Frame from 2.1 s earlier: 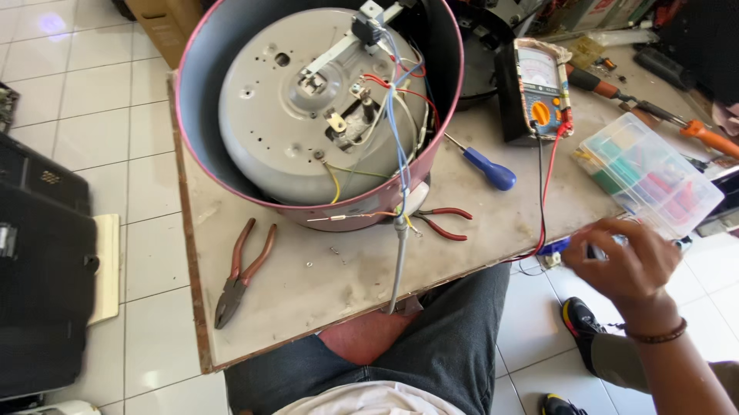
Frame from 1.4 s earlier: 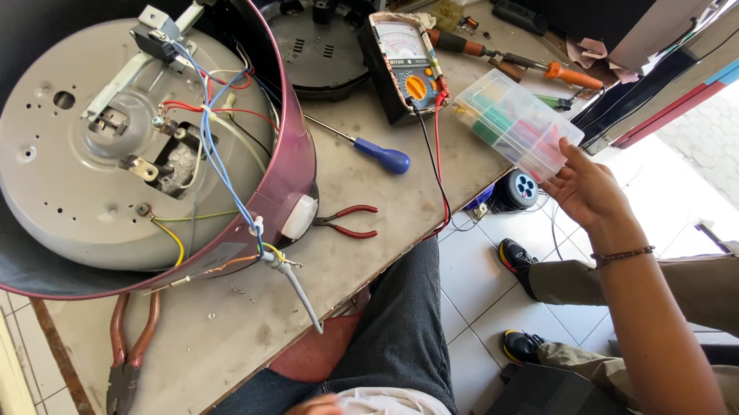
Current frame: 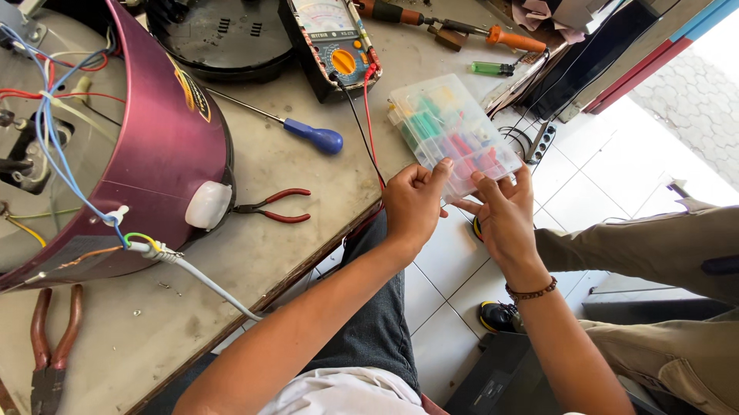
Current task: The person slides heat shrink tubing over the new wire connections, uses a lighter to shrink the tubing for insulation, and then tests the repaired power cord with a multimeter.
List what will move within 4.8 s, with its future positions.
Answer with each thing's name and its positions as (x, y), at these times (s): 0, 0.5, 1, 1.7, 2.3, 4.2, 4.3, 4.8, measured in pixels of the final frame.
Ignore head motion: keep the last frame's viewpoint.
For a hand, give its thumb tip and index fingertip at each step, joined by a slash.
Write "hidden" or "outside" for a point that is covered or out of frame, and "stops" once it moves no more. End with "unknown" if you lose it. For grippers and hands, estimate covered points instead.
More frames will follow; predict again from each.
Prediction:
clear plastic compartment box: (453, 135) (439, 131) (430, 140) (486, 170) (302, 377) outside outside outside
left hand: (451, 168)/(439, 198) (437, 157)/(428, 192) (437, 160)/(433, 201) (407, 256)/(424, 272) (266, 358)/(289, 348) outside outside outside
right hand: (476, 180)/(501, 158) (475, 174)/(491, 164) (472, 171)/(491, 185) (539, 217)/(539, 166) (359, 293)/(366, 320) (294, 348)/(332, 376) (293, 353)/(321, 381) outside

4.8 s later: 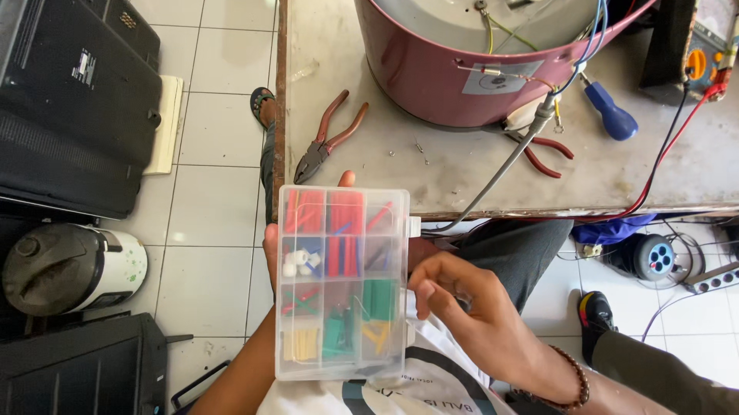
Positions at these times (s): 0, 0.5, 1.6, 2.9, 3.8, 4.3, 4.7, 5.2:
clear plastic compartment box: (342, 282) (359, 294) (376, 304) (342, 283) outside outside outside outside
red heat shrink tube: hidden hidden hidden (470, 289) hidden hidden outside (577, 36)
brown wire with thermal fuse: (506, 75) (506, 75) (506, 75) (506, 75) (506, 75) (535, 67) (531, 76) (503, 68)
left hand: (274, 233)/(349, 186) (289, 251)/(364, 201) (317, 265)/(378, 227) (290, 280)/(322, 263) (489, 183)/(492, 179) (536, 62)/(530, 65) (537, 62)/(518, 77) (494, 58)/(492, 61)
right hand: (420, 289)/(412, 304) (437, 304)/(408, 295) (383, 224)/(373, 229) (483, 289)/(455, 307) outside outside/(691, 229) outside (522, 54)/(547, 58)

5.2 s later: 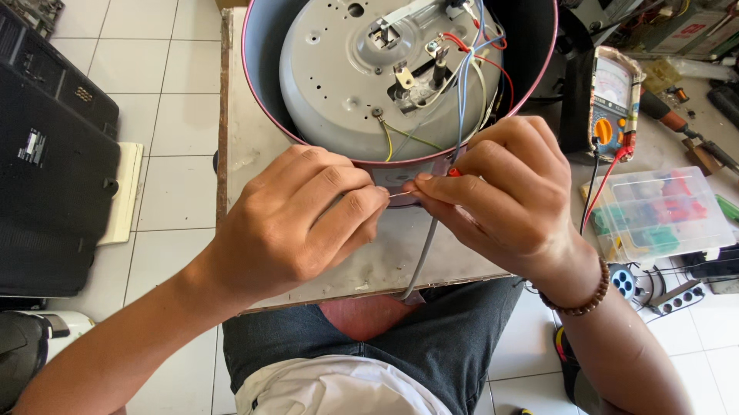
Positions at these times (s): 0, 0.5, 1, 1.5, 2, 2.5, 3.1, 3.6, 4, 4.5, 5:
red heat shrink tube: (454, 173) (454, 170) (461, 158) (454, 192) (489, 199) (481, 205) (493, 225) (500, 224) (503, 225) (502, 222) (506, 215)
brown wire with thermal fuse: (398, 195) (398, 194) (399, 196) (407, 205) (403, 201) (418, 208) (421, 210) (426, 207) (426, 219) (422, 223) (432, 218)
left hand: (380, 199)/(379, 200) (373, 189)/(368, 203) (383, 200)/(375, 197) (404, 217)/(400, 212) (379, 210)/(387, 201) (408, 216)/(415, 214) (422, 221)/(420, 213) (425, 224)/(426, 208) (424, 227)/(421, 239) (420, 234)/(419, 239) (413, 256)/(433, 226)
right hand: (410, 186)/(432, 191) (416, 178)/(438, 188) (414, 178)/(441, 188) (415, 205)/(435, 208) (431, 212)/(447, 200) (429, 210)/(430, 198) (431, 211)/(433, 207) (429, 216)/(440, 208) (431, 220)/(445, 218) (435, 219)/(441, 225) (447, 207)/(449, 221)

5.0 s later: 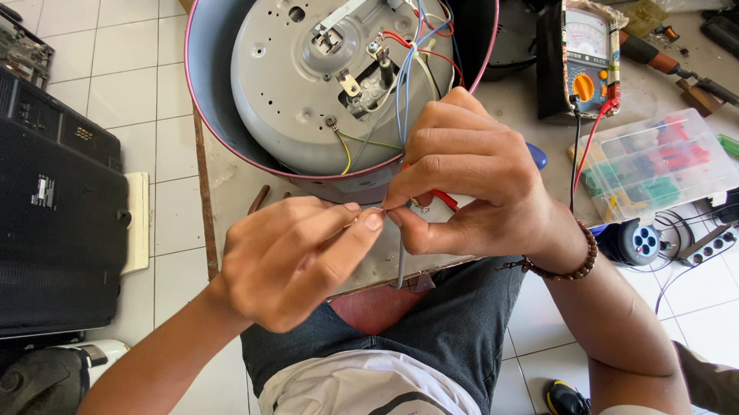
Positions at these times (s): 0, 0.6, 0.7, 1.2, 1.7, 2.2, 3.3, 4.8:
red heat shrink tube: (443, 198) (443, 201) (449, 203) (449, 194) (448, 193) (465, 206) (464, 194) hidden
brown wire with thermal fuse: (381, 211) (378, 211) (381, 213) (394, 213) (390, 211) (394, 219) (402, 209) (357, 199)
left hand: (354, 253)/(373, 220) (367, 234)/(370, 214) (373, 235)/(372, 221) (374, 244)/(386, 218) (392, 257)/(381, 218) (392, 237)/(377, 215) (397, 241)/(394, 214) (377, 204)/(376, 222)
right hand: (384, 199)/(388, 212) (380, 203)/(392, 216) (383, 206)/(394, 218) (393, 207)/(407, 221) (395, 207)/(404, 220) (406, 212)/(418, 225) (403, 204)/(417, 216) (402, 209)/(397, 199)

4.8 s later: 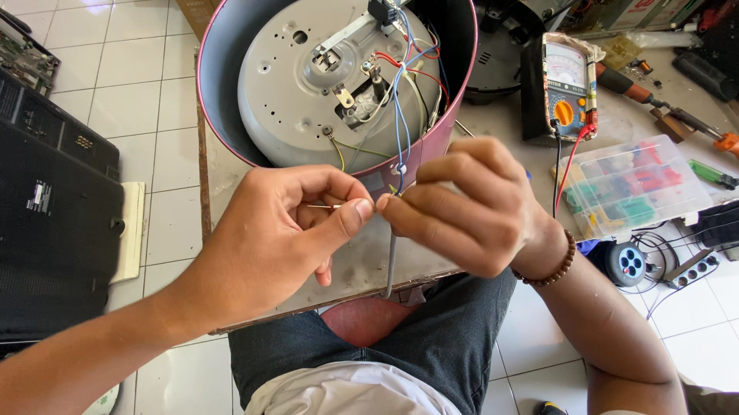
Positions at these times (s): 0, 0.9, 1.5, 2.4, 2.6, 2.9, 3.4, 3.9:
red heat shrink tube: hidden hidden (442, 235) (354, 281) (315, 246) (277, 205) (288, 204) (324, 205)
brown wire with thermal fuse: (352, 206) (368, 203) (367, 215) (352, 196) (352, 196) (352, 196) (348, 201) (353, 204)
left hand: (370, 211)/(369, 228) (360, 203)/(361, 211) (348, 228)/(347, 229) (342, 313)/(328, 296) (297, 264)/(289, 254) (261, 214)/(250, 196) (274, 207)/(257, 188) (312, 214)/(297, 207)
right hand: (392, 215)/(389, 206) (371, 201)/(392, 205) (388, 204)/(407, 208) (367, 284)/(378, 274) (348, 259)/(354, 242) (368, 206)/(360, 212) (367, 209)/(359, 221) (389, 242)/(372, 221)

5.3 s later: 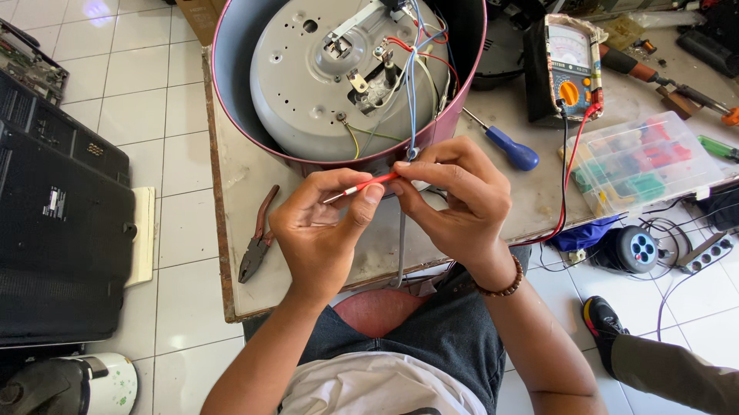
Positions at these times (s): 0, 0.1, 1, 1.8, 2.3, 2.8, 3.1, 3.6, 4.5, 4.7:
red heat shrink tube: (376, 181) (375, 178) (364, 181) (376, 178) (337, 190) (372, 180) (367, 183) (364, 184) (365, 190) (365, 191)
green lighter with black top: (718, 148) (718, 148) (718, 148) (718, 148) (718, 148) (723, 157) (635, 177) (388, 233) (381, 234) (377, 232)
brown wire with thermal fuse: (360, 187) (359, 183) (351, 186) (365, 180) (326, 192) (355, 182) (348, 185) (345, 184) (345, 197) (345, 199)
left hand: (375, 192)/(368, 185) (373, 191)/(365, 183) (328, 194)/(332, 195) (347, 194)/(343, 187) (305, 201)/(301, 194) (328, 195)/(327, 194) (322, 194)/(323, 196) (316, 195)/(320, 199) (316, 210)/(322, 213) (314, 211)/(320, 215)
right hand: (392, 181)/(401, 170) (391, 181)/(403, 168) (390, 179)/(389, 171) (469, 197)/(471, 175) outside (692, 136)/(715, 150) (724, 220)/(728, 132) (403, 226)/(381, 257) (394, 230)/(372, 245) (395, 232)/(367, 237)

